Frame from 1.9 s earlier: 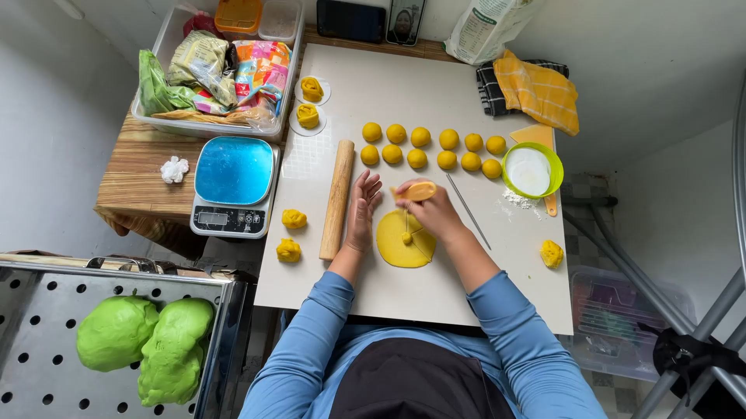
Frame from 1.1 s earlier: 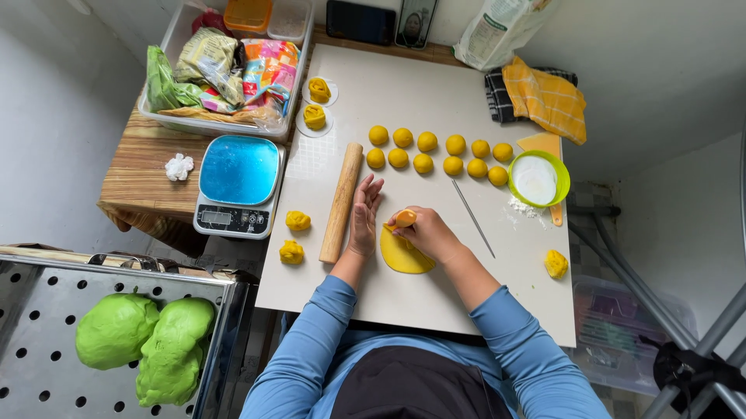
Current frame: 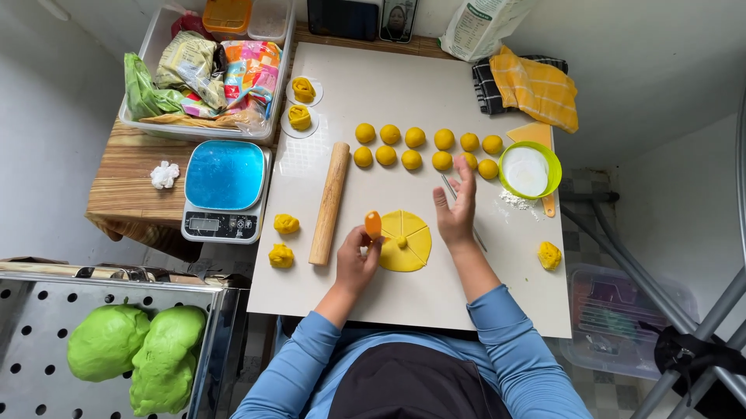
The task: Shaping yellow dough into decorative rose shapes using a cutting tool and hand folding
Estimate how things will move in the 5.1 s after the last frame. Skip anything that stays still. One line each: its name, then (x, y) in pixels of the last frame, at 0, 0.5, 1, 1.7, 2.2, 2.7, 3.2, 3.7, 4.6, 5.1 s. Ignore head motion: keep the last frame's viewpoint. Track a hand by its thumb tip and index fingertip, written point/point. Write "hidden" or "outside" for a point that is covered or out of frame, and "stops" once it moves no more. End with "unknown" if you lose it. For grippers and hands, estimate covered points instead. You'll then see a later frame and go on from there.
small orange plastic dough scraper: (374, 232) (387, 242) (392, 244) (392, 248) (356, 249) (361, 207) stops
left hand: (381, 239)/(376, 233) (389, 251)/(387, 243) (393, 251)/(390, 247) (386, 253)/(388, 256) (355, 263)/(353, 246) (352, 225)/(363, 203) (384, 223)/(382, 213) (380, 224)/(382, 216) (383, 230)/(387, 227) (388, 250)/(390, 229)
right hand: (437, 187)/(464, 157) (438, 194)/(466, 172) (433, 196)/(455, 174) (426, 201)/(438, 179) (426, 200)/(437, 179) (419, 202)/(417, 197) (404, 212)/(398, 208) (394, 216)/(395, 216) (396, 226)/(393, 224) (393, 230)/(392, 227)

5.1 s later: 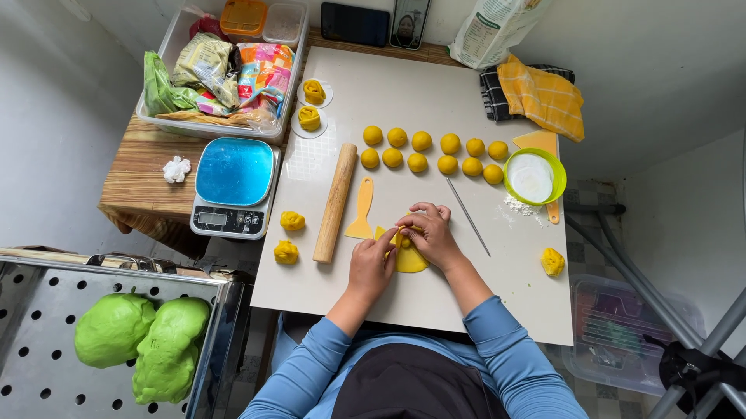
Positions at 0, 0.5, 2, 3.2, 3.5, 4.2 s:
right hand: (398, 230)/(397, 227) (399, 231)/(400, 231) (406, 227)/(409, 228) (411, 230)/(416, 221) (412, 228)/(416, 224) (418, 222)/(422, 221)

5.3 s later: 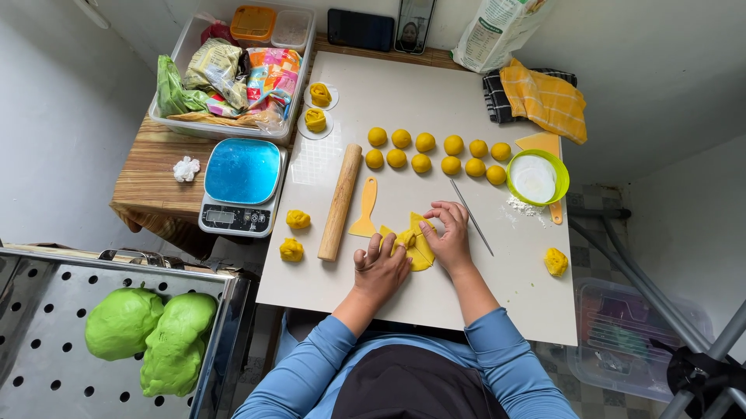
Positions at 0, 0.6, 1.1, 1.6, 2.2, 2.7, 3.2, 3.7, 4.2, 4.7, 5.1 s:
left hand: (407, 258)/(400, 251) (409, 259)/(402, 253) (411, 259)/(402, 235) (415, 263)/(408, 236) (414, 262)/(408, 235) (425, 242)/(432, 229) (425, 235)/(426, 237) (422, 237)/(426, 237) (421, 236)/(425, 237) (419, 233)/(423, 232) (421, 233)/(424, 231)
right hand: (422, 220)/(425, 218) (431, 218)/(431, 218) (436, 233)/(438, 229) (435, 229)/(436, 234) (429, 238)/(433, 239) (429, 242)/(432, 240) (431, 245)/(432, 248) (430, 248)/(435, 251) (424, 251)/(436, 250) (419, 252)/(441, 248) (423, 248)/(440, 262)

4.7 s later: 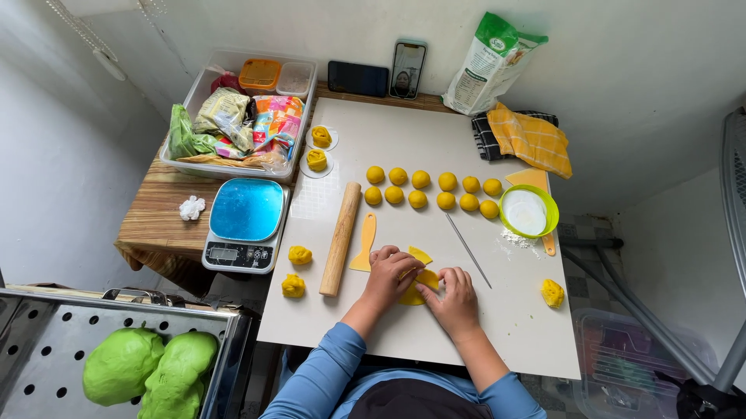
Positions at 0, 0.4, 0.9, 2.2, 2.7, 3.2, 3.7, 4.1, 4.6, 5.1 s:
right hand: (418, 286)/(439, 282) (421, 283)/(439, 296) (419, 284)/(437, 293) (423, 281)/(440, 297) (422, 281)/(439, 297) (420, 284)/(439, 291) (419, 279)/(435, 290) (420, 276)/(436, 290) (419, 272)/(430, 283) (419, 272)/(429, 284)

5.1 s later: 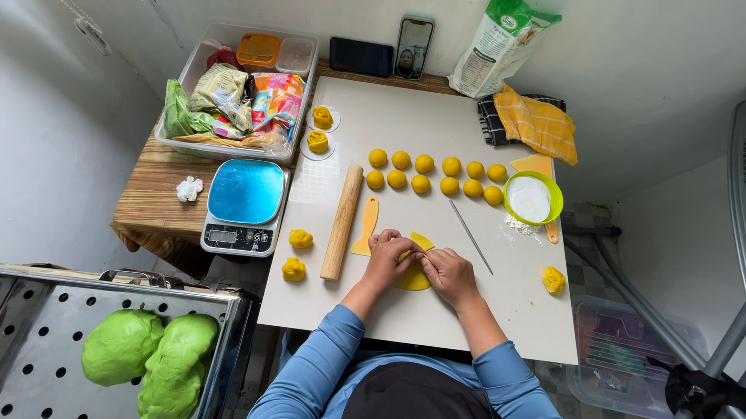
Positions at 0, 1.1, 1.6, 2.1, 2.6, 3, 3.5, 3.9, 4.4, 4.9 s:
left hand: (418, 252)/(421, 254) (418, 261)/(426, 234) (416, 259)/(427, 236) (421, 255)/(423, 256) (418, 258)/(427, 248) (416, 257)/(427, 245) (419, 249)/(419, 244) (403, 246)/(408, 245) (407, 245)/(413, 244) (403, 252)/(408, 250)
right hand: (422, 258)/(431, 270) (424, 258)/(431, 269) (424, 258)/(430, 268) (423, 260)/(429, 267) (424, 259)/(430, 266) (422, 265)/(429, 263) (423, 262)/(431, 259) (420, 259)/(422, 255) (421, 258)/(419, 253) (415, 260)/(415, 251)

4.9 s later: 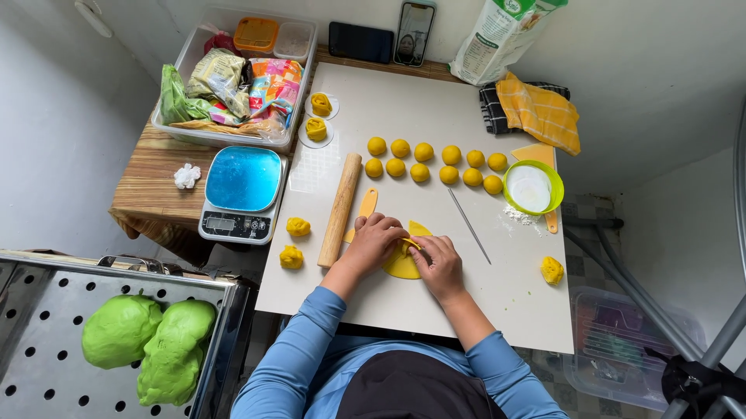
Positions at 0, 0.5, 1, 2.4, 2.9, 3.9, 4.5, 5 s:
right hand: (412, 248)/(412, 238) (416, 244)/(415, 242) (421, 248)/(421, 251) (413, 261)/(415, 261) (411, 264)/(415, 270) (417, 255)/(418, 246) (413, 259)/(415, 261) (413, 261)/(413, 263)

